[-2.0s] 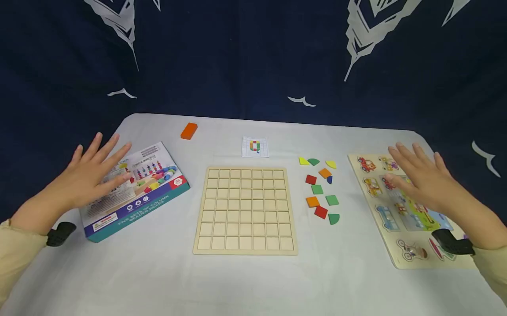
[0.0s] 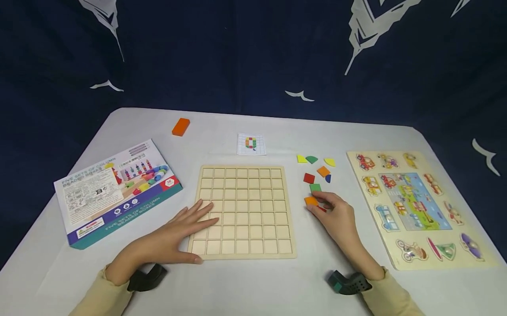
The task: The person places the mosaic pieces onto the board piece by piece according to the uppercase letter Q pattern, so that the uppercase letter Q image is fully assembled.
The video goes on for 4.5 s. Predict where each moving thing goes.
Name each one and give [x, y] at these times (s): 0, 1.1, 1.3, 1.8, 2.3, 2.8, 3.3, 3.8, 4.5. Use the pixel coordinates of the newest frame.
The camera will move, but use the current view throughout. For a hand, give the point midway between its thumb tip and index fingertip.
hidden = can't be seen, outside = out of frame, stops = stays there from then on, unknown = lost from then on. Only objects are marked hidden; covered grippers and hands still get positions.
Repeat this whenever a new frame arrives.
orange square tile: [311, 201] [312, 198] [310, 194] [256, 179] [230, 187] [230, 192] stops
right hand: [316, 200] [316, 197] [314, 193] [261, 179] [235, 187] [233, 192] [233, 194] [251, 178] [334, 162]

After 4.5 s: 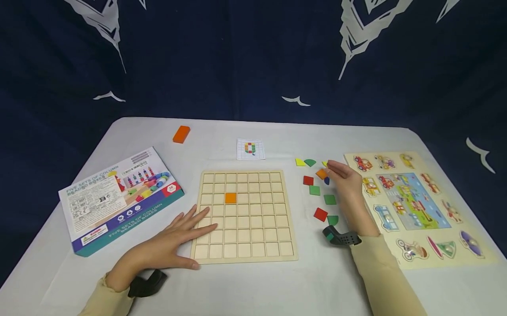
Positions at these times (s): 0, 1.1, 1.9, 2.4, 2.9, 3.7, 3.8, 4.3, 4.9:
orange square tile: [322, 174] [321, 174] [300, 161] [249, 185] [232, 207] stops
right hand: [332, 164] [324, 169] [304, 157] [252, 183] [233, 207] [231, 209] [232, 209] [249, 192] [323, 170]

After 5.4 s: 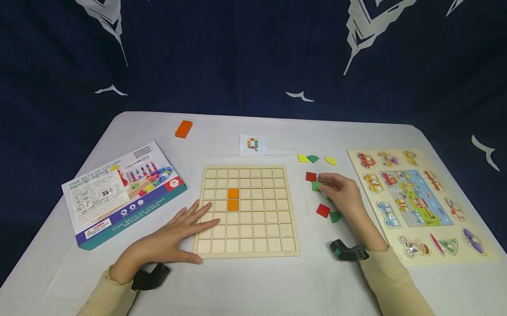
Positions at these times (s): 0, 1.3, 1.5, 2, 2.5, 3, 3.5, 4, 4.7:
green square tile: [317, 186] [316, 184] [317, 182] [307, 173] [263, 185] [258, 191] stops
right hand: [323, 181] [320, 183] [321, 181] [310, 172] [267, 185] [260, 190] [259, 192] [309, 181] [326, 206]

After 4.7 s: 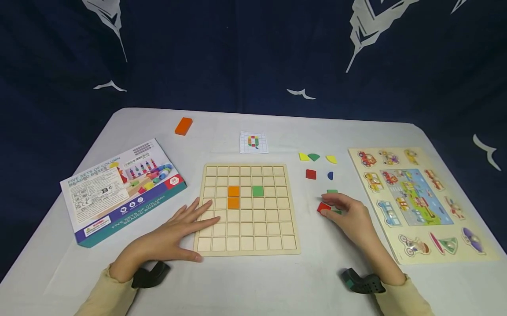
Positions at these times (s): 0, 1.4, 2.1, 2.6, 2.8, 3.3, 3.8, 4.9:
red square tile: [324, 208] [277, 189] [247, 209] [247, 213] stops
right hand: [327, 205] [281, 189] [248, 210] [248, 215] [248, 215] [260, 206] [332, 183] [335, 194]

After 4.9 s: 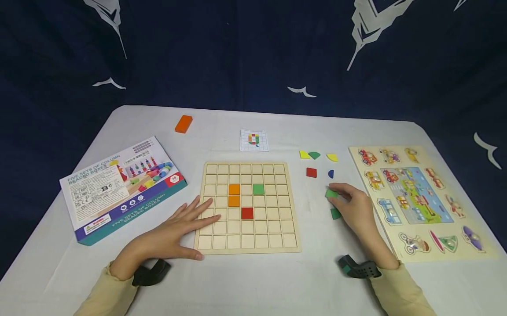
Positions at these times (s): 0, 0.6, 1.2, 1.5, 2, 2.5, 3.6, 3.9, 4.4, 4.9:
green square tile: [332, 192] [310, 182] [265, 191] [259, 199] stops
red square tile: [311, 172] [311, 172] [311, 172] [311, 172] [311, 172] [311, 172] [310, 174] [309, 173] [305, 167] [263, 166]
right hand: [335, 192] [313, 181] [268, 192] [261, 199] [261, 200] [279, 179] [311, 171] [309, 171] [305, 165] [263, 165]

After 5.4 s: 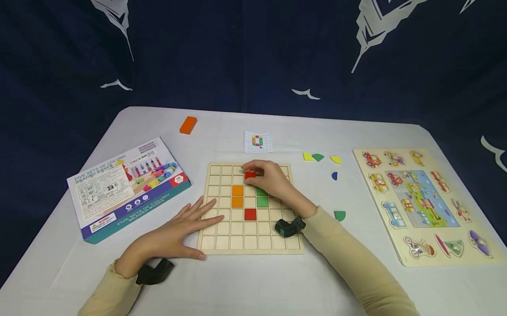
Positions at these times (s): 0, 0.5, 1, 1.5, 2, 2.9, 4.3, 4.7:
green quarter-circle tile: [340, 215] [340, 215] [340, 215] [340, 215] [340, 215] [330, 204] [264, 211] [262, 213]
right hand: [249, 175] [250, 176] [295, 165] [342, 199] [340, 214] [331, 203] [262, 212] [262, 213]

